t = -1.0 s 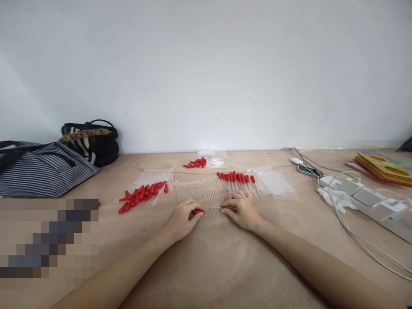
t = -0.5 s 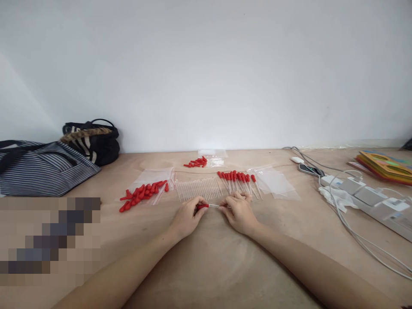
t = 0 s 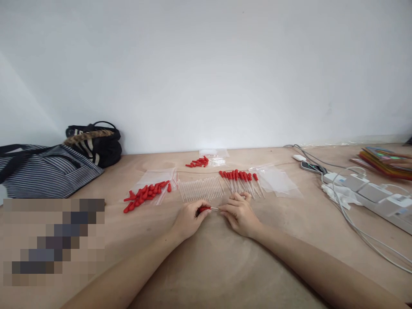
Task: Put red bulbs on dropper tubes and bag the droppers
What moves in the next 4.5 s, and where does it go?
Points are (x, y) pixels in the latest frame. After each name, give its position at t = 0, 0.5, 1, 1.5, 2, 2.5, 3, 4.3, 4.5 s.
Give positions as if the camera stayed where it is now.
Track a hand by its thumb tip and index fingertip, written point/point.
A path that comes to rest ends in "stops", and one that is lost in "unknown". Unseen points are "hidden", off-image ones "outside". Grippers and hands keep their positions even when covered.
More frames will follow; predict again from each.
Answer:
left hand: (209, 210)/(211, 210) (209, 215)/(212, 215) (210, 216)/(212, 214) (210, 215)/(210, 212) (211, 214)/(210, 210) (211, 219)/(212, 212) (210, 212)/(206, 210) (209, 215)/(214, 211) (210, 216)/(214, 214)
right hand: (222, 211)/(218, 212) (223, 216)/(218, 216) (226, 214)/(218, 214) (223, 214)/(217, 215) (222, 217)/(216, 218) (226, 214)/(218, 216) (223, 214)/(218, 213) (223, 219)/(219, 220) (223, 219)/(220, 222)

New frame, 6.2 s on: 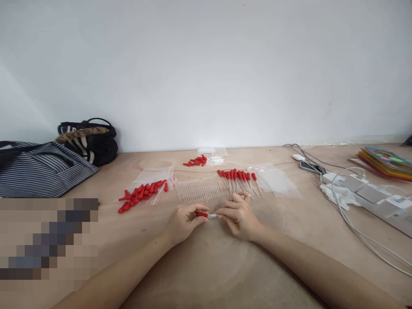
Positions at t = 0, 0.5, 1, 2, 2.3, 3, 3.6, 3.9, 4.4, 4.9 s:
red rubber bulb: (202, 215) (201, 215) (201, 216) (200, 216) (205, 213) (220, 174) stops
clear glass dropper tube: (216, 215) (215, 217) (214, 217) (214, 215) (219, 212) (224, 183) hidden hidden hidden (226, 186)
red rubber bulb: (166, 187) (166, 187) (166, 187) (166, 187) (166, 187) (166, 187) (166, 187) (165, 186) (193, 205) (200, 214)
clear glass dropper tube: hidden hidden hidden hidden hidden hidden hidden hidden (224, 194) (222, 207)
left hand: (207, 219)/(208, 211) (207, 218)/(209, 214) (207, 219)/(209, 212) (211, 218)/(214, 215) (208, 221)/(208, 208) (190, 202)/(190, 202) (170, 189)/(164, 190) (169, 188)/(162, 189) (188, 205)/(188, 204) (202, 216)/(203, 214)
right hand: (221, 215)/(214, 215) (221, 216)/(218, 221) (218, 218)/(215, 221) (216, 214)/(213, 217) (219, 213)/(218, 213) (225, 182)/(225, 187) (221, 184)/(223, 187) (220, 185)/(222, 187) (226, 195)/(229, 200) (228, 212)/(229, 207)

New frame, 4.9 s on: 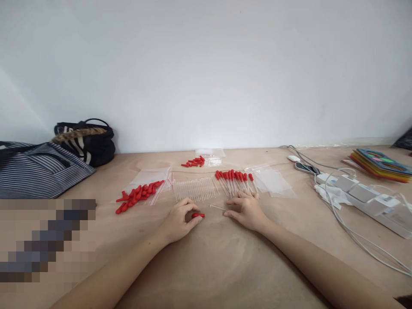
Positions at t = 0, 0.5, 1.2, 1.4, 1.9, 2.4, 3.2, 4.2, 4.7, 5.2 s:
red rubber bulb: (198, 215) (200, 210) (197, 209) (198, 213) (199, 216) (198, 217) (215, 178) stops
clear glass dropper tube: (220, 208) (219, 206) (213, 213) (214, 214) (214, 215) (213, 216) (221, 186) stops
left hand: (200, 216)/(201, 214) (201, 213)/(202, 210) (201, 210)/(205, 207) (203, 213)/(207, 210) (205, 218)/(210, 214) (206, 219)/(208, 205) (167, 197)/(161, 196) (160, 190)/(153, 192) (152, 191)/(148, 190) (176, 197)/(177, 195)
right hand: (225, 212)/(227, 207) (227, 207)/(226, 209) (221, 217)/(216, 218) (224, 216)/(216, 217) (227, 217)/(217, 217) (221, 217)/(212, 218) (221, 182)/(223, 189) (219, 183)/(222, 185) (235, 205)/(233, 207) (234, 209)/(234, 210)

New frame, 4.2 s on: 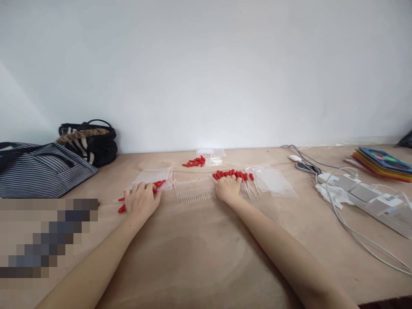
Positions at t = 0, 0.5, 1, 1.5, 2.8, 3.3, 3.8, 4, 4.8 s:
red rubber bulb: hidden hidden (179, 193) (204, 215) (201, 214) (202, 216) (200, 217) (200, 218) (207, 190)
clear glass dropper tube: hidden (223, 205) (222, 209) (221, 210) (217, 217) (216, 217) (214, 216) (214, 216) (218, 198)
left hand: (161, 189)/(154, 192) (154, 191)/(150, 190) (177, 196)/(178, 194) (206, 218)/(208, 217) (209, 218)/(208, 215) (210, 221)/(209, 218) (208, 221)/(208, 218) (208, 221)/(208, 218) (189, 202)/(188, 193)
right hand: (220, 183)/(222, 184) (235, 204)/(234, 207) (235, 208)/(235, 209) (226, 209)/(228, 210) (224, 219)/(216, 218) (228, 218)/(217, 218) (223, 218)/(214, 219) (222, 217)/(214, 219) (223, 201)/(221, 205)

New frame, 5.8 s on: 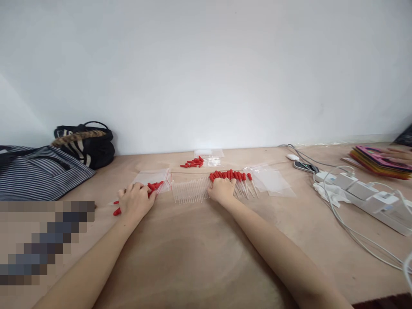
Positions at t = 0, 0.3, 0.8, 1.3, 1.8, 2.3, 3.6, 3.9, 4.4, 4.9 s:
red rubber bulb: hidden hidden (197, 221) (197, 220) (198, 213) (196, 212) (198, 218) (215, 184) (211, 180) (210, 179)
clear glass dropper tube: hidden hidden (222, 197) (223, 209) (219, 210) (213, 213) (212, 217) (225, 192) hidden hidden
left hand: (155, 190)/(150, 194) (152, 189)/(145, 193) (194, 219)/(195, 221) (201, 219)/(200, 222) (203, 215)/(205, 214) (202, 214)/(205, 212) (206, 221)/(206, 215) (186, 205)/(184, 194) (157, 194)/(152, 193) (152, 192)/(147, 194)
right hand: (211, 187)/(214, 188) (213, 188)/(212, 188) (225, 198)/(226, 201) (229, 212)/(229, 212) (226, 209)/(225, 212) (219, 217)/(213, 218) (218, 218)/(211, 219) (225, 193)/(226, 199) (221, 182)/(221, 185) (211, 184)/(214, 186)

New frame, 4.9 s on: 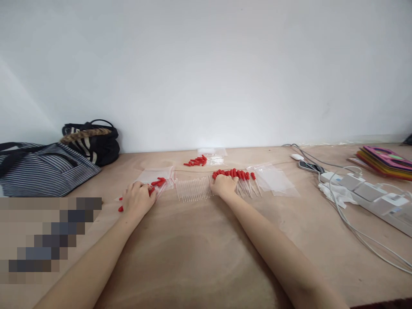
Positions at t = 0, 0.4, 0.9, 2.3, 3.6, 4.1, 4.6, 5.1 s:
red rubber bulb: hidden (164, 186) (202, 215) (201, 211) (216, 181) (214, 179) stops
clear glass dropper tube: hidden (214, 184) (224, 208) (215, 211) (225, 191) (224, 190) (222, 189) (221, 188)
left hand: (156, 190)/(151, 191) (165, 188)/(166, 190) (205, 217)/(208, 217) (205, 213)/(206, 211) (180, 199)/(177, 191) (163, 193)/(158, 195) (160, 190)/(156, 190) (156, 189)/(152, 189)
right hand: (214, 183)/(217, 184) (217, 185)/(219, 189) (232, 208)/(234, 212) (224, 216)/(214, 213) (228, 191)/(228, 197) (221, 180)/(224, 186) (215, 185)/(218, 187) (224, 190)/(226, 192)

